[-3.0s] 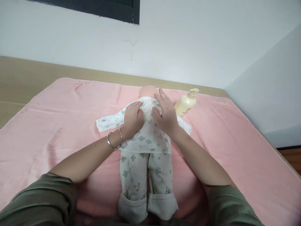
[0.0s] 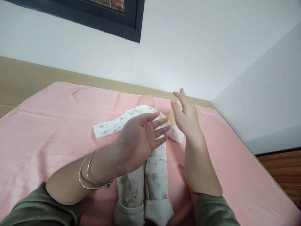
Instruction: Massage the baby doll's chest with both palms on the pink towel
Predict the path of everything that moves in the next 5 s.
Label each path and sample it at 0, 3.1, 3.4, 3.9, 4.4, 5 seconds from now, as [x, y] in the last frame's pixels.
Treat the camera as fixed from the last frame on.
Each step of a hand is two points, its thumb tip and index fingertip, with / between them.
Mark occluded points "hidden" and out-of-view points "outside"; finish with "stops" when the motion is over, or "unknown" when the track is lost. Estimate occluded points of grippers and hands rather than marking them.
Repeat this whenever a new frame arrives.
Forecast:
baby doll in white patterned pajamas: [153, 154] [153, 154] [153, 154] [153, 154] [153, 154] [144, 150]
right hand: [172, 100]/[171, 91] outside/[97, 169] unknown

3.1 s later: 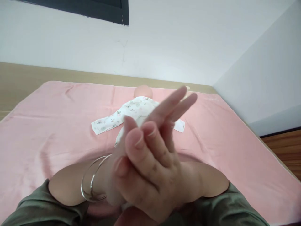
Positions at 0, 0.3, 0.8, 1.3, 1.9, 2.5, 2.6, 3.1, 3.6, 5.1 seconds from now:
baby doll in white patterned pajamas: [134, 116] [134, 116] [134, 116] [134, 116] [145, 142] stops

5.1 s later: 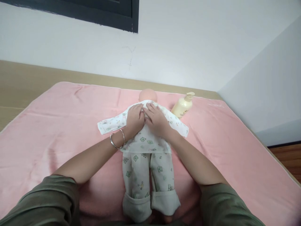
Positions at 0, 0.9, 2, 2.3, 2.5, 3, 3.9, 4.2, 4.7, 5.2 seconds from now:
left hand: [142, 111]/[147, 108] [151, 117]/[150, 110] [144, 110]/[144, 111] [148, 114]/[147, 111] [144, 110]/[143, 112] [148, 115]/[148, 114] [145, 111]/[144, 111] stops
right hand: [147, 117]/[143, 108] [154, 107]/[154, 107] [150, 113]/[151, 107] [152, 109]/[153, 108] [150, 113]/[151, 107] [152, 109]/[153, 108] [151, 109]/[153, 106] [151, 109]/[152, 105] [151, 109]/[152, 106] [152, 114]/[155, 106]

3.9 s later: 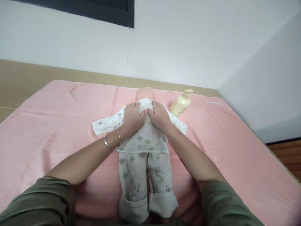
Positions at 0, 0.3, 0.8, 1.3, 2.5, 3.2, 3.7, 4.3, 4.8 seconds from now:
right hand: [148, 107]/[150, 104] [148, 107]/[150, 104] [148, 107]/[150, 104] [149, 113]/[152, 104] [151, 108]/[149, 104] [150, 108]/[150, 104] [150, 108]/[151, 103] [146, 114]/[148, 104] [148, 108]/[150, 101]

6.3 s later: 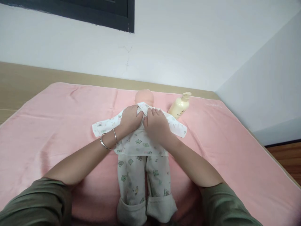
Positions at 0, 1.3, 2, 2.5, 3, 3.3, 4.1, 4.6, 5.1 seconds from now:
right hand: [146, 115]/[148, 110] [145, 115]/[146, 107] [145, 115]/[146, 106] [147, 111]/[149, 107] [146, 111]/[150, 104] [147, 110]/[150, 105] stops

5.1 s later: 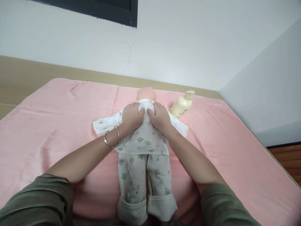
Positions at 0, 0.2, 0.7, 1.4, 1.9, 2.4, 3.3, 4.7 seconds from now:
right hand: [149, 108]/[151, 105] [149, 108]/[151, 105] [149, 108]/[151, 105] [149, 108]/[150, 105] [146, 116]/[147, 106] [150, 110]/[152, 107] stops

